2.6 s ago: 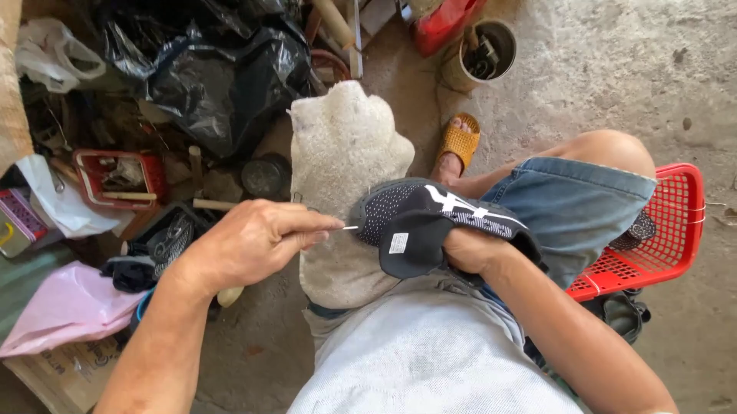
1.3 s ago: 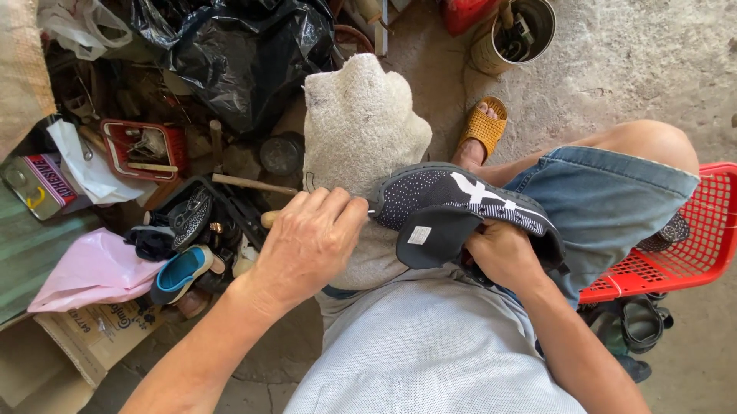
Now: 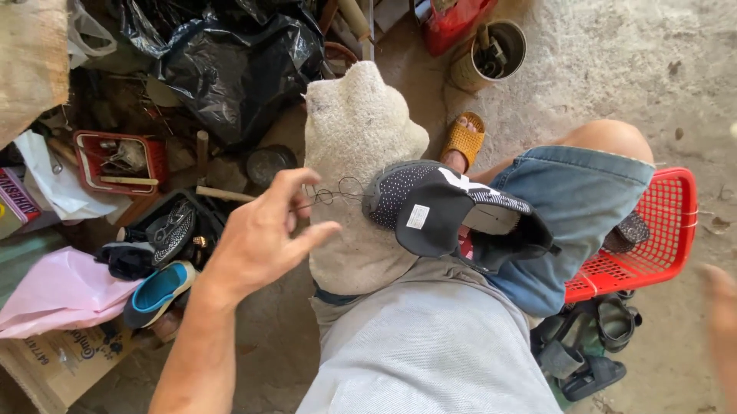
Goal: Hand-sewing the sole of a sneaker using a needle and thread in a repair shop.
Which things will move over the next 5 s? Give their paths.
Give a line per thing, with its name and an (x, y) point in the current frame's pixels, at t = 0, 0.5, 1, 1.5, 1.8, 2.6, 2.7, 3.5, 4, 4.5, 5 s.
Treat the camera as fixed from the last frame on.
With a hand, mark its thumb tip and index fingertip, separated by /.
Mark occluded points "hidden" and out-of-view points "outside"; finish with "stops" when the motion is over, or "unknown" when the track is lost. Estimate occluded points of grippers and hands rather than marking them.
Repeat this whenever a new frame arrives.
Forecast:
black sneaker with white pattern: (456, 216) (467, 216) (481, 221) (445, 219) (445, 219) (482, 217) (483, 215) (481, 225) (436, 220) stops
wooden-handled stitching awl: (294, 213) (286, 246) (237, 283) (316, 253) (335, 230) (323, 257) (320, 255) (333, 239) (330, 235) (328, 232) (328, 248)
black sewing thread: (340, 191) (312, 198) (315, 204) (318, 200) (358, 220) (317, 196) (320, 196) (333, 205) (339, 209) (346, 214) (337, 234)
left hand: (341, 234)/(318, 183) (327, 237)/(327, 240) (271, 256)/(267, 289) (366, 256)/(346, 244) (371, 232)/(341, 220) (344, 229)/(340, 217) (340, 224)/(340, 209) (343, 211)/(342, 173) (200, 267)/(186, 243) (372, 232)/(345, 174) (315, 269)/(312, 280)
right hand: (677, 246)/(669, 235) (350, 224)/(360, 183) (368, 252)/(374, 195) (490, 244)/(509, 244) (533, 262)/(561, 295) (362, 226)/(370, 171) (359, 227)/(371, 169) (360, 228)/(372, 170) (445, 257)/(459, 220) (505, 253)/(530, 280) (539, 280)/(515, 301)

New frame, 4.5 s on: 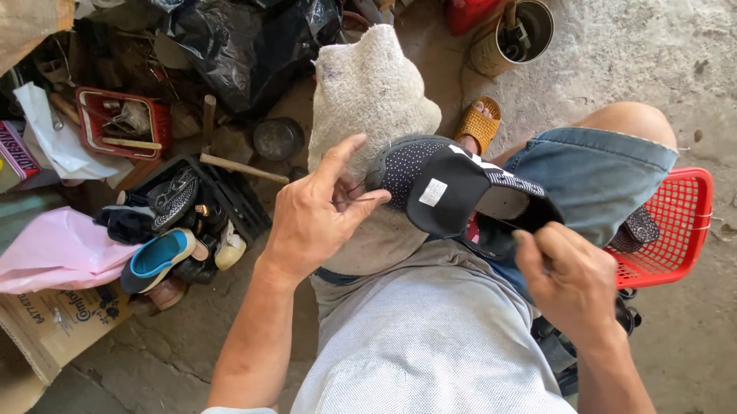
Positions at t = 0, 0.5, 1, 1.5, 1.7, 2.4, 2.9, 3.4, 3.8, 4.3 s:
black sneaker with white pattern: (463, 193) (463, 193) (458, 189) (458, 190) (459, 190) (456, 193) (447, 224) (413, 207) (418, 220) (427, 212)
wooden-handled stitching awl: (343, 200) (342, 216) (342, 232) (345, 218) (339, 218) (326, 212) (306, 253) (272, 220) (287, 232) (308, 251)
black sewing thread: (362, 184) (355, 199) hidden hidden hidden hidden hidden (316, 203) (325, 240) (314, 208)
left hand: (390, 203)/(365, 139) (332, 232)/(327, 244) (386, 197)/(371, 180) (379, 193)/(374, 191) (372, 195)/(356, 191) (357, 190)/(340, 222) (339, 231)/(348, 238) (283, 214)/(283, 195) (272, 258)/(279, 216) (295, 274)/(317, 241)
right hand: (525, 234)/(548, 264) (567, 259)/(537, 281) (464, 208)/(465, 222) (461, 206)/(454, 206) (467, 207)/(463, 209) (462, 214)/(470, 222) (399, 224)/(398, 213) (390, 200)/(391, 201) (395, 214)/(395, 217) (404, 203)/(399, 207)

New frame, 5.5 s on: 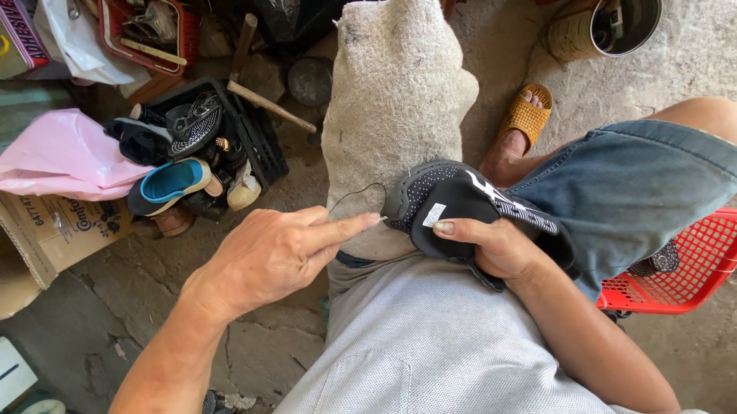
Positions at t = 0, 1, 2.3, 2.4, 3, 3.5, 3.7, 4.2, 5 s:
black sneaker with white pattern: (474, 219) (481, 220) (483, 222) (478, 218) (465, 221) (462, 216) (459, 218) (470, 228) (470, 228)
wooden-handled stitching awl: (366, 223) (371, 220) (372, 204) (359, 209) (343, 201) stops
black sewing thread: (364, 187) (364, 187) (364, 187) (364, 187) (513, 231) (356, 184) (351, 188) (363, 196) (360, 193)
left hand: (333, 246)/(375, 215) (351, 247)/(387, 213) (363, 222)/(389, 206) (350, 218)/(365, 205) (322, 215)/(343, 194) (324, 221)/(344, 201) (323, 221)/(344, 200) (325, 221)/(344, 201) (322, 213)/(342, 201)
right hand: (441, 227)/(425, 211) (419, 209)/(409, 195) (422, 213)/(422, 190) (448, 234)/(446, 207) (592, 271)/(586, 260) (495, 236)/(496, 224) (496, 255)/(498, 258) (537, 276)/(543, 275) (541, 334)/(531, 326)

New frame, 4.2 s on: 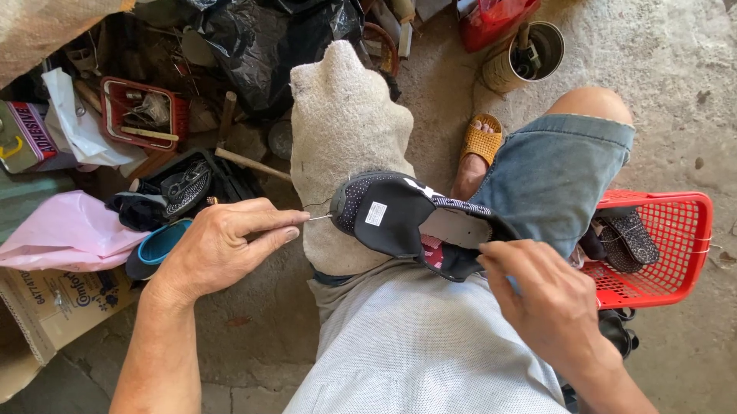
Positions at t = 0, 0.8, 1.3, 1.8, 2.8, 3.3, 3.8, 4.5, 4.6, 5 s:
black sneaker with white pattern: (417, 221) (417, 221) (420, 219) (421, 216) (422, 216) (423, 212) (415, 216) (419, 212) (421, 214) (406, 195)
wooden-handled stitching awl: (309, 219) (309, 218) (311, 216) (314, 213) (321, 219) (296, 217) (303, 220) (269, 241) (286, 238) (248, 263)
black sewing thread: (318, 202) (313, 199) (319, 200) (319, 196) (320, 195) (321, 197) (307, 175) (310, 197) (306, 199) (283, 196)
left hand: (294, 235)/(309, 216) (292, 229)/(308, 218) (295, 227)/(312, 217) (297, 214)/(318, 209) (313, 225)/(327, 219) (314, 228)/(272, 226) (349, 230)/(315, 161) (302, 224)/(301, 214) (316, 220)/(311, 203) (289, 253)/(271, 282)
right hand: (483, 255)/(487, 252) (492, 302)/(485, 300) (432, 231)/(430, 242) (384, 214)/(368, 208) (389, 206)/(387, 216) (389, 190)/(391, 198) (470, 248)/(462, 245) (351, 238)/(344, 204) (332, 233)/(323, 191) (316, 217)/(306, 185)

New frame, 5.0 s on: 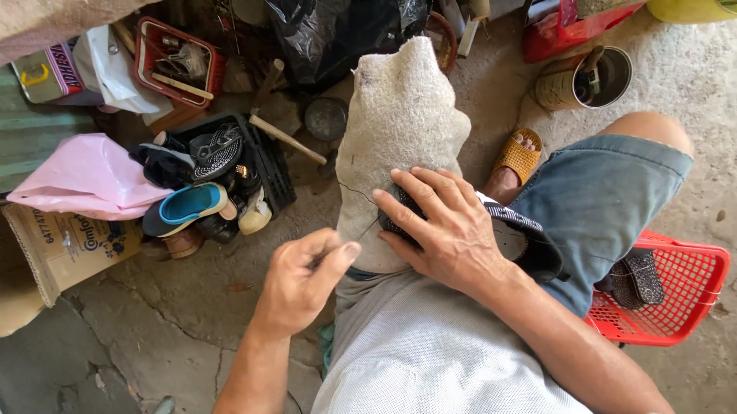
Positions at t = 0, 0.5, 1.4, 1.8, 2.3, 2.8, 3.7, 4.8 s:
black sneaker with white pattern: (484, 224) (435, 232) (454, 234) (446, 232) (437, 247) (434, 240) (444, 225) (444, 234)
wooden-handled stitching awl: (313, 265) (196, 339) (344, 240) (334, 243) (308, 269) (312, 286) (298, 273) (301, 274)
black sewing thread: (360, 204) (346, 234) (364, 200) (359, 202) (340, 248) (320, 227) (346, 235) (344, 235)
left hand: (356, 262)/(333, 287) (242, 296)/(248, 326) (389, 234)/(371, 209) (380, 235)/(362, 216) (359, 259)/(331, 242) (330, 259)/(317, 271) (330, 256)/(310, 213) (343, 263)/(337, 245)
right hand: (381, 226)/(378, 192) (409, 270)/(406, 220) (489, 260)/(502, 249) (497, 265)/(521, 276) (606, 248)/(619, 228) (342, 249)/(338, 200) (368, 253)/(360, 182) (557, 259)/(575, 282)

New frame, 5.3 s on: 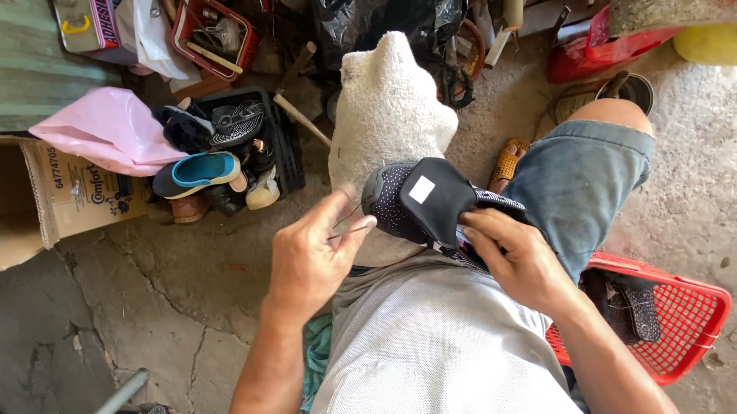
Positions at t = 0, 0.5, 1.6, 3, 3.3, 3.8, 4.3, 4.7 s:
black sneaker with white pattern: (440, 213) (449, 211) (468, 216) (464, 210) (463, 209) (466, 216) (455, 215) (456, 215)
wooden-handled stitching awl: (339, 235) (352, 230) (370, 215) (367, 212) (364, 215) (355, 225) (353, 220) (356, 214)
black sewing thread: (349, 213) hidden hidden (386, 219) stops
left hand: (361, 218)/(356, 206) (388, 211)/(362, 243) (411, 207)/(400, 208) (342, 238)/(381, 201) (345, 243)/(381, 204) (348, 242)/(390, 206) (346, 230)/(387, 200) (354, 219)/(389, 195)
right hand: (471, 232)/(457, 222) (465, 238)/(486, 259) (459, 216)/(464, 237) (459, 217)/(445, 206) (456, 217)/(442, 214) (443, 229)/(438, 237) (435, 233)/(437, 243) (433, 232)/(437, 241)

